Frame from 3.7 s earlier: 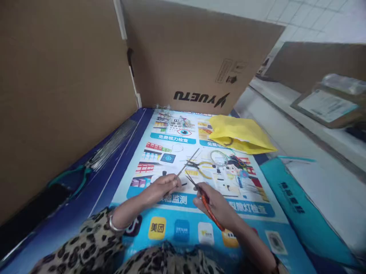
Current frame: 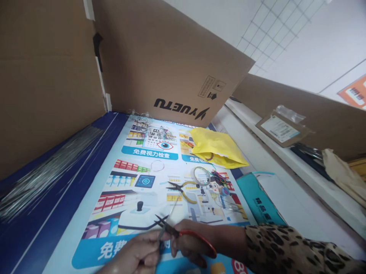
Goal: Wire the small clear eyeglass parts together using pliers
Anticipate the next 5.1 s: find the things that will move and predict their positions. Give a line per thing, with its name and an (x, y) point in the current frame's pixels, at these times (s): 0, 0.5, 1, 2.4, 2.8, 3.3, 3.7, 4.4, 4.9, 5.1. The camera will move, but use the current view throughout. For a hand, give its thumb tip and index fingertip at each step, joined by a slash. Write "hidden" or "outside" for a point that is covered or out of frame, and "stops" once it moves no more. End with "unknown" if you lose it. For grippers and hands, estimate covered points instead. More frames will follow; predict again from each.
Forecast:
red-handled scissors: (184, 235) hidden hidden (186, 237) (186, 236) (187, 241) (188, 244) stops
small bundle of metal wires: (164, 229) (163, 229) (161, 233) (161, 234) (161, 237) (161, 240) (162, 241) stops
left hand: (162, 241)/(170, 240) (162, 239)/(168, 237) (160, 248)/(166, 238) (159, 249)/(166, 240) (159, 256)/(167, 244) (160, 258)/(167, 248) (162, 249)/(167, 249) (162, 246)/(165, 249) (161, 250)/(166, 248) (161, 252)/(166, 251)

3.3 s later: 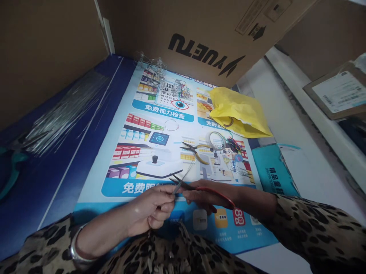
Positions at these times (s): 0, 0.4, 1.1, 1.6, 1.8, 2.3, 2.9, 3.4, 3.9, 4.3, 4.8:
red-handled scissors: (202, 193) (200, 194) (200, 195) (203, 197) (202, 198) (200, 198) (200, 197) (211, 209) (207, 204) (202, 203) (197, 200)
left hand: (177, 201)/(182, 195) (178, 195)/(181, 195) (177, 192)/(179, 195) (177, 195)/(181, 194) (177, 196)/(180, 196) (178, 198)/(180, 198) (177, 196)/(181, 199) (173, 190)/(179, 187) (177, 195)/(178, 200) (177, 196)/(175, 200) (175, 194)/(174, 199)
right hand: (186, 194)/(193, 206) (188, 200)/(190, 206) (187, 202)/(189, 206) (187, 205)/(194, 208) (186, 207)/(193, 209) (185, 203)/(194, 207) (192, 206)/(188, 208) (192, 212)/(192, 215) (189, 207)/(192, 208) (187, 211)/(188, 207) (183, 207)/(192, 207)

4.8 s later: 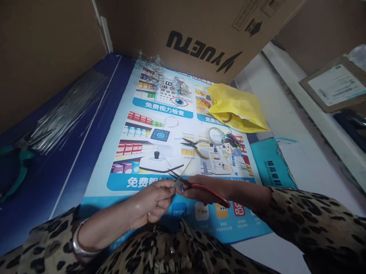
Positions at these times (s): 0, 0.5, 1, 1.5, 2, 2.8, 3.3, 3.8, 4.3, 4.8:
red-handled scissors: (199, 189) (196, 186) (194, 186) (235, 194) hidden hidden (251, 198) stops
small bundle of metal wires: (176, 184) (174, 179) (175, 181) (178, 186) (178, 189) (159, 170) (162, 172) (156, 166) (149, 165) (146, 163)
left hand: (178, 186)/(177, 191) (175, 182)/(175, 189) (175, 183)/(176, 192) (178, 191)/(177, 203) (176, 192)/(176, 202) (163, 175)/(166, 181) (165, 177)/(171, 173) (162, 172)/(166, 174) (152, 170)/(160, 174) (149, 169)/(156, 178)
right hand: (185, 197)/(194, 197) (190, 190)/(186, 195) (188, 192)/(185, 193) (239, 205)/(232, 189) (237, 192)/(232, 191) (194, 181)/(193, 180) (175, 186)/(174, 187) (178, 177)/(177, 179) (182, 160)/(181, 158) (167, 161)/(166, 160)

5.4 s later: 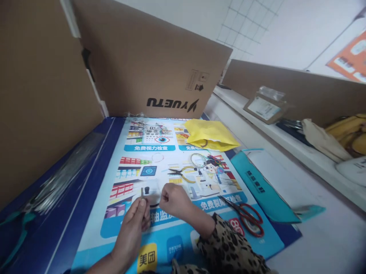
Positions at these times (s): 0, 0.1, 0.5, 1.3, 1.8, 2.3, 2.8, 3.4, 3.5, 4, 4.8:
small bundle of metal wires: (142, 195) (146, 194) (154, 189) (161, 191) (161, 191) (154, 189) (158, 189) stops
left hand: (147, 200)/(151, 203) (151, 200)/(153, 196) (161, 194)/(162, 190) (167, 194)/(165, 195) (168, 194)/(169, 190) (162, 191)/(162, 192) (163, 190)/(167, 198) stops
right hand: (165, 198)/(164, 198) (161, 205)/(160, 203) (160, 206)/(159, 203) (194, 174)/(192, 175) (180, 189)/(178, 188) (191, 153)/(188, 154) (194, 152)/(187, 149) (192, 152)/(184, 149) (193, 150)/(185, 147) (194, 144)/(197, 142) (196, 148)/(192, 149)

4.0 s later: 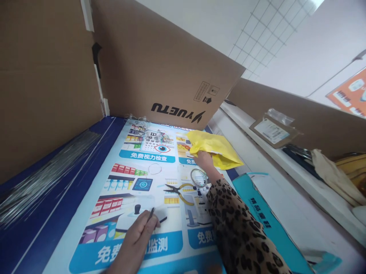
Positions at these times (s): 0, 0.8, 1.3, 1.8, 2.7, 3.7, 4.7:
small bundle of metal wires: (152, 213) (151, 213) (153, 223) (155, 233) (154, 224) (144, 223) (152, 221)
left hand: (157, 215)/(160, 228) (159, 215)/(159, 229) (160, 235)/(162, 247) (159, 237)/(160, 209) (151, 231)/(157, 214) (146, 215)/(143, 219) (152, 219)/(150, 221)
right hand: (195, 157)/(198, 155) (197, 162)/(192, 163) (169, 206)/(165, 203) (159, 239)/(155, 247) (160, 226)/(157, 229) (152, 238)/(150, 236) (167, 221)/(160, 222)

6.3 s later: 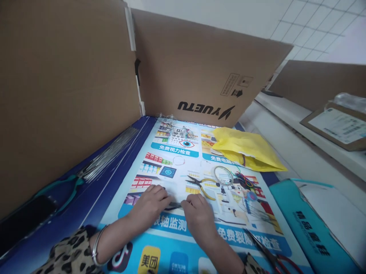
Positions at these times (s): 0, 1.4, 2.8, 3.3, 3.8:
left hand: (168, 203)/(174, 201) (179, 161)/(180, 164) (180, 154)/(180, 156) (183, 155)/(180, 156) (175, 149)/(171, 150)
right hand: (187, 204)/(183, 210) (186, 163)/(183, 163) (185, 157)/(184, 155) (185, 156)/(185, 155) (206, 197)/(202, 180)

